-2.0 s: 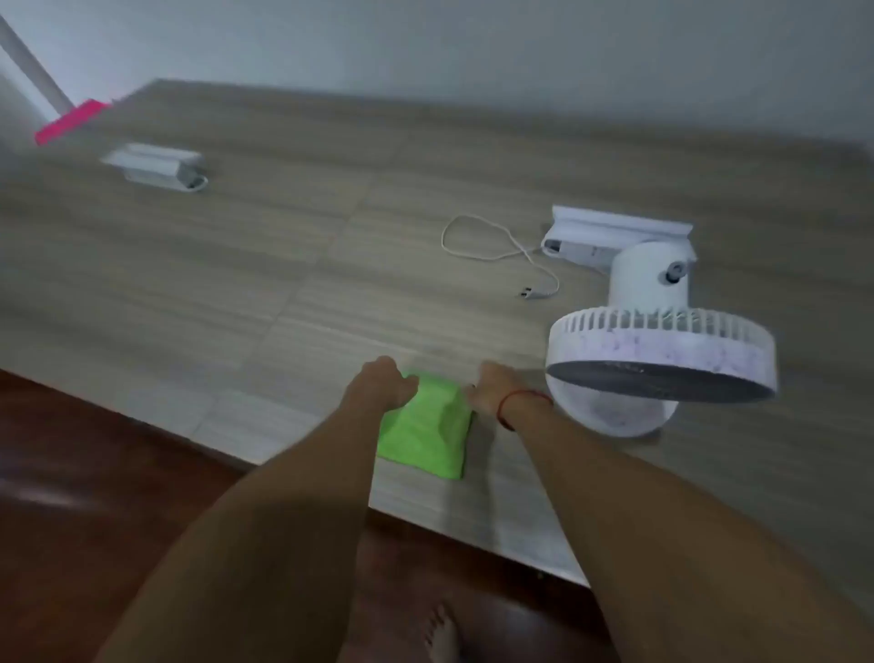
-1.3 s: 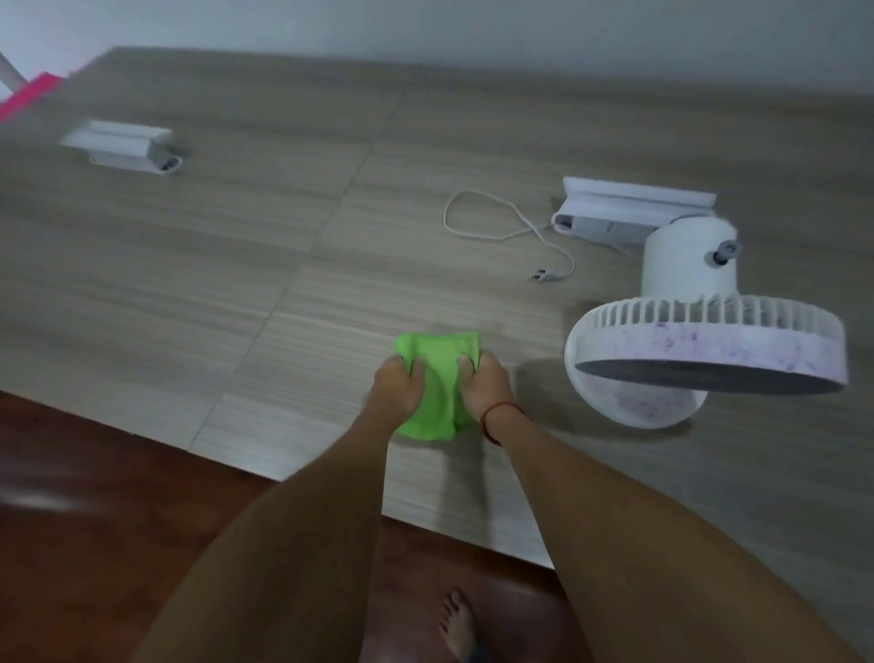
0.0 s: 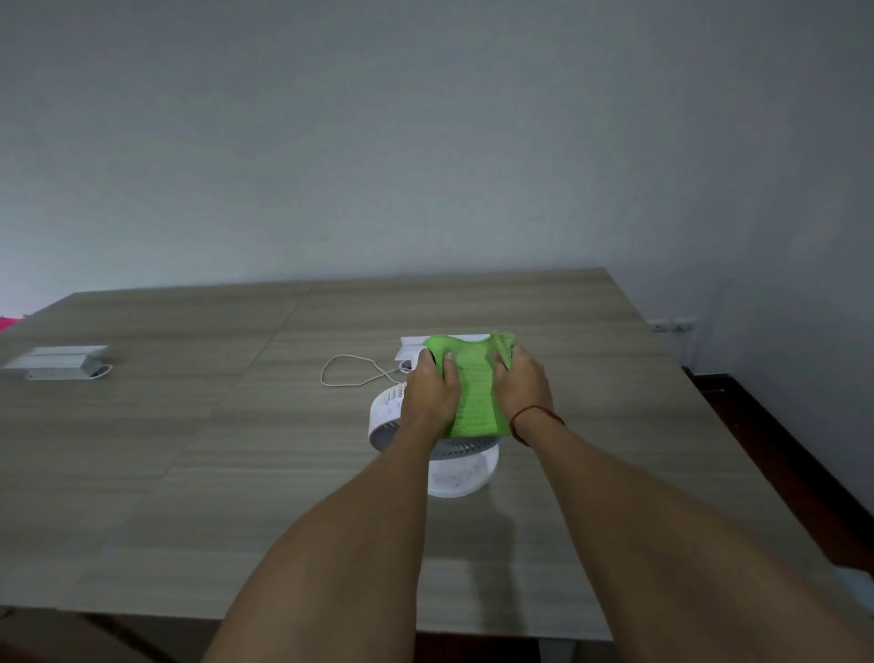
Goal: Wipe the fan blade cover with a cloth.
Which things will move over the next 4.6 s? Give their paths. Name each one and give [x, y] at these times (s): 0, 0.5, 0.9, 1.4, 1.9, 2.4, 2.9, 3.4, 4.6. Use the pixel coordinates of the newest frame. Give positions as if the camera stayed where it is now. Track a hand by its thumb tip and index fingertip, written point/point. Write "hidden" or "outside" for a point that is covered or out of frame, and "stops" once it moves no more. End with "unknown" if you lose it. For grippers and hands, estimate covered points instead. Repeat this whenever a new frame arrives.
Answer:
green cloth: [474, 385] [472, 407] [464, 415] [448, 410] [476, 424] [471, 400] [479, 417] [487, 430] [453, 391]
left hand: [448, 353]/[442, 367] [450, 377]/[436, 378] [416, 365]/[409, 365] [420, 376]/[408, 362] [418, 379]/[403, 377] [416, 376]/[402, 381] [413, 375]/[403, 384] [411, 375]/[402, 383] [425, 367]/[420, 367]
right hand: [496, 353]/[501, 362] [498, 377]/[506, 388] [491, 384]/[511, 368] [456, 391]/[473, 368] [504, 403]/[495, 408] [474, 392]/[484, 375] [488, 382]/[478, 397] [500, 400]/[492, 415] [460, 379]/[463, 380]

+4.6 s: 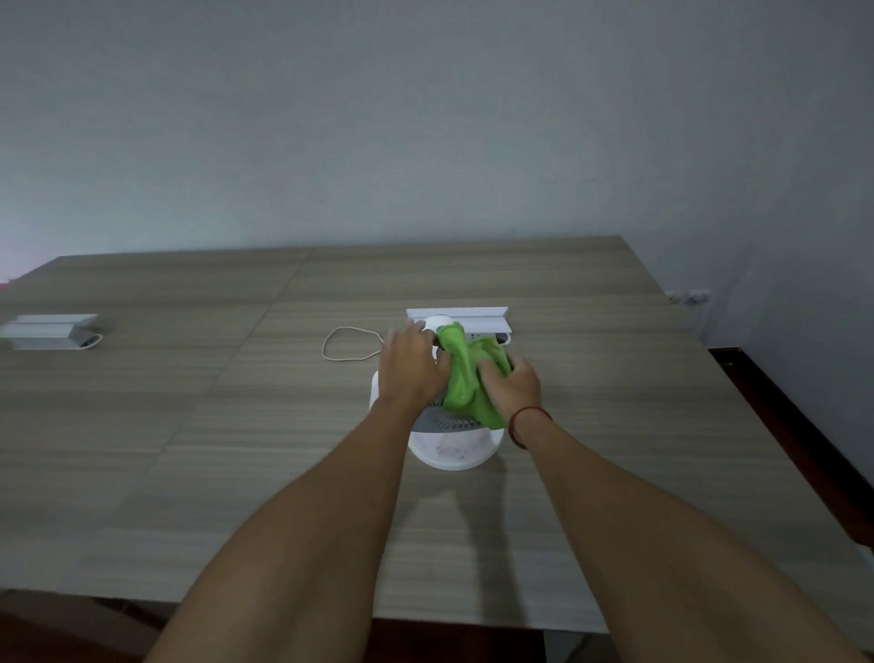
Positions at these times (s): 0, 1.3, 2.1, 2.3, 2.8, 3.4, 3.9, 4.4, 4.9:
green cloth: [470, 376] [446, 362] [433, 378] [424, 375] [424, 371] [409, 372] [386, 409] [411, 367] [398, 387]
white desk fan: [448, 396] [448, 396] [452, 393] [454, 386] [453, 391] [446, 380] [441, 380] [443, 382] [443, 371]
left hand: [440, 349]/[434, 348] [434, 350]/[407, 335] [460, 373]/[436, 339] [409, 358]/[394, 340] [456, 367]/[446, 342] [390, 351]/[400, 355] [368, 377]/[387, 388] [414, 349]/[401, 331] [375, 358]/[392, 370]
right hand: [478, 363]/[481, 363] [465, 342]/[463, 335] [481, 360]/[469, 379] [484, 362]/[479, 380] [482, 357]/[471, 369] [447, 337]/[454, 321] [448, 343]/[453, 326] [442, 339]/[448, 325] [448, 340]/[456, 332]

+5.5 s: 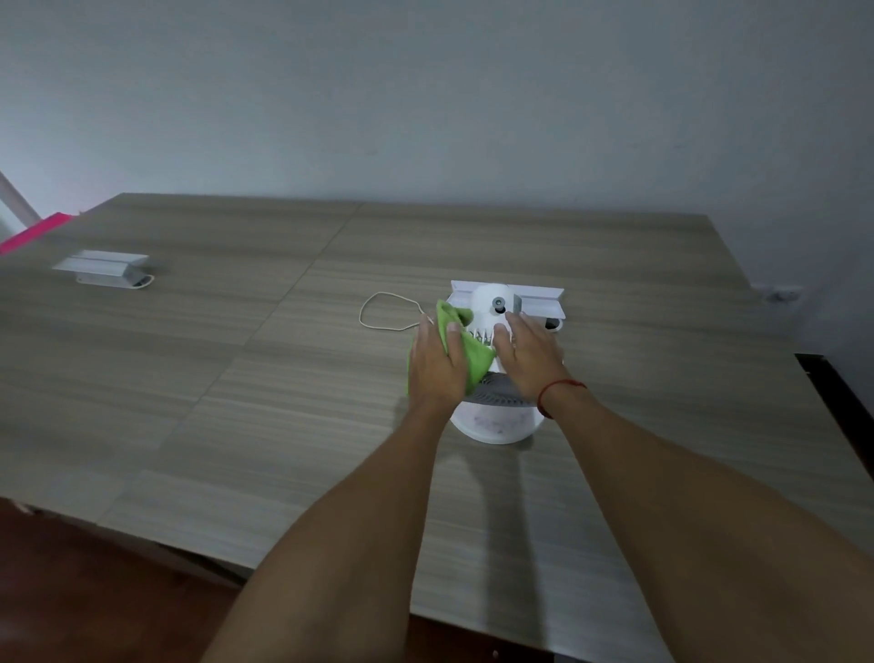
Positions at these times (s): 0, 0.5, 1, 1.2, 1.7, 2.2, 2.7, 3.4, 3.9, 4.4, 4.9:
green cloth: [463, 353] [429, 378] [426, 379] [448, 348] [481, 356] [478, 350] [510, 349] [540, 354] [493, 336] [549, 368] [530, 332]
white desk fan: [493, 365] [489, 360] [484, 359] [489, 358] [497, 368] [497, 368] [497, 365] [495, 354] [489, 354] [489, 346] [488, 340]
left hand: [452, 321]/[447, 323] [421, 345]/[444, 357] [406, 346]/[428, 357] [428, 322]/[444, 320] [446, 334]/[431, 317] [457, 339]/[457, 348] [438, 327]/[437, 331] [455, 325]/[459, 325] [454, 322]/[455, 324] [447, 316]/[442, 305] [448, 307]/[446, 297]
right hand: [500, 329]/[508, 322] [511, 327]/[507, 329] [510, 324]/[500, 338] [518, 316]/[503, 333] [495, 306]/[494, 336] [507, 344]/[504, 343] [529, 333]/[566, 300] [559, 341]/[560, 330] [510, 326]/[516, 301] [564, 343]/[557, 351] [546, 312]/[545, 312]

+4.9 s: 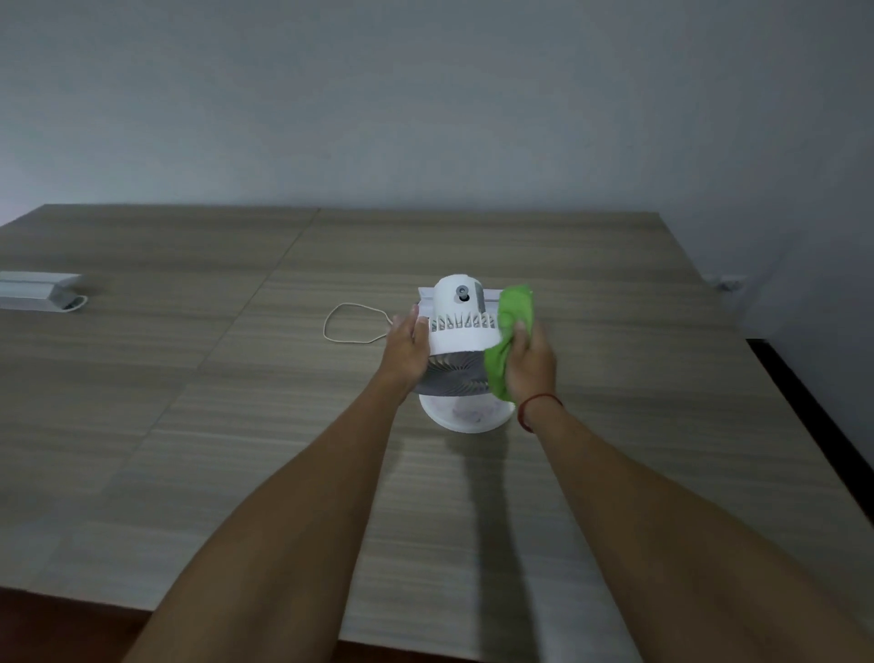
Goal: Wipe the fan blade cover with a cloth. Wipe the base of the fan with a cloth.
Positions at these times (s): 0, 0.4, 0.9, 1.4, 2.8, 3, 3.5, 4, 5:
green cloth: [507, 342] [448, 345] [472, 354] [465, 433] [457, 512] stops
white desk fan: [463, 351] [461, 358] [465, 357] [465, 357] [465, 357] [465, 357] [465, 352] [466, 367] [466, 501]
left hand: [421, 321]/[417, 310] [415, 331]/[421, 344] [473, 342]/[439, 353] [462, 412]/[472, 422] [447, 503]/[441, 474] [442, 465]/[432, 440] [425, 394]/[422, 389] [419, 421]/[421, 411] [416, 546]/[378, 530]
right hand: [522, 321]/[519, 320] [472, 325]/[477, 296] [486, 345]/[493, 360] [476, 412]/[470, 415] [470, 502]/[468, 477] [481, 465]/[483, 455] [513, 401]/[520, 388] [512, 432]/[519, 417] [511, 551]/[529, 533]

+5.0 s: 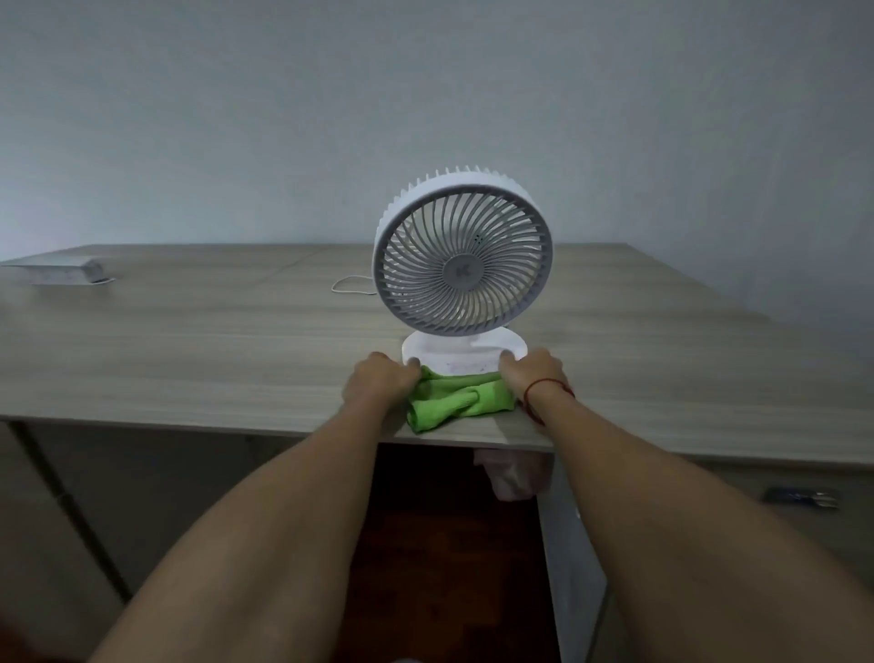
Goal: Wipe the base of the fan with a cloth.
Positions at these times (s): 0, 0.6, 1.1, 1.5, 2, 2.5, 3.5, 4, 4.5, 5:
green cloth: [459, 398] [452, 393] [487, 391] [492, 382] [493, 383] [508, 352] [500, 347] [500, 352] [484, 360] [498, 356]
left hand: [415, 357]/[377, 365] [435, 390]/[431, 379] [470, 373]/[452, 356] [441, 351]/[431, 344] [432, 359]/[403, 358] stops
right hand: [508, 347]/[526, 358] [450, 371]/[473, 382] [509, 362]/[517, 360] [527, 356]/[531, 337] [477, 370]/[478, 351] [519, 329]/[521, 343] [497, 346]/[504, 346] [499, 359]/[507, 351] [455, 366]/[467, 373] [470, 355]/[483, 354]

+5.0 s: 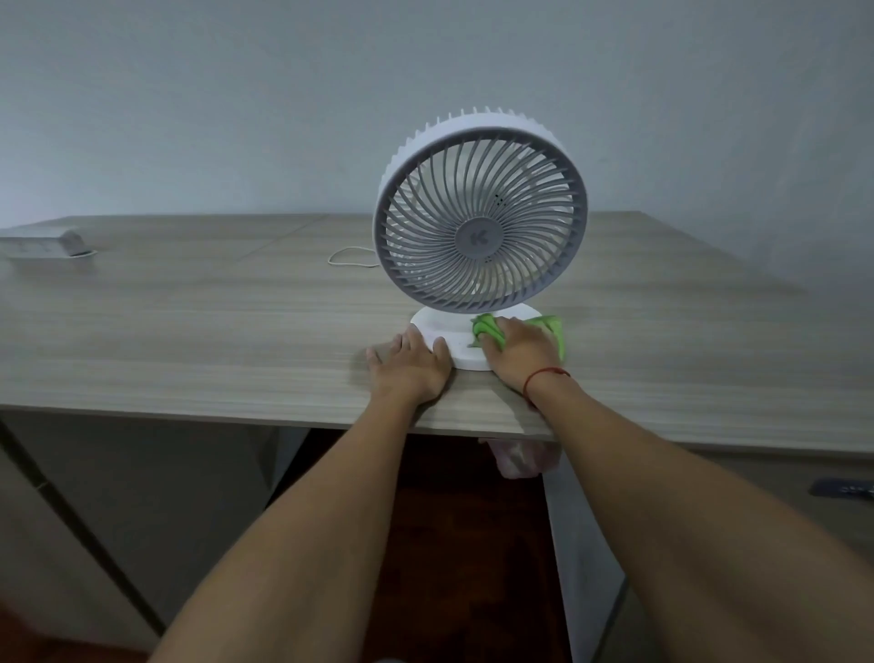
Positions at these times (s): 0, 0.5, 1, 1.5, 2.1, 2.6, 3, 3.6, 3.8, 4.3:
green cloth: [511, 332] [529, 338] [502, 336] [508, 357] [468, 354] [465, 363] [450, 362] [426, 351] [430, 356] [409, 340]
left hand: [440, 339]/[409, 329] [437, 339]/[408, 328] [435, 336]/[410, 337] [464, 318]/[448, 360] [465, 321]/[454, 337] [447, 340]/[410, 318] [504, 351]/[494, 343] [469, 334]/[446, 319] [479, 349]/[471, 329] [445, 323]/[422, 314]
right hand: [483, 332]/[496, 330] [520, 334]/[528, 341] [467, 345]/[473, 347] [509, 337]/[544, 340] [462, 312]/[464, 322] [526, 328]/[515, 336] [520, 340]/[521, 333] [516, 347]/[518, 353] [510, 345]/[509, 339] [508, 345]/[510, 349]

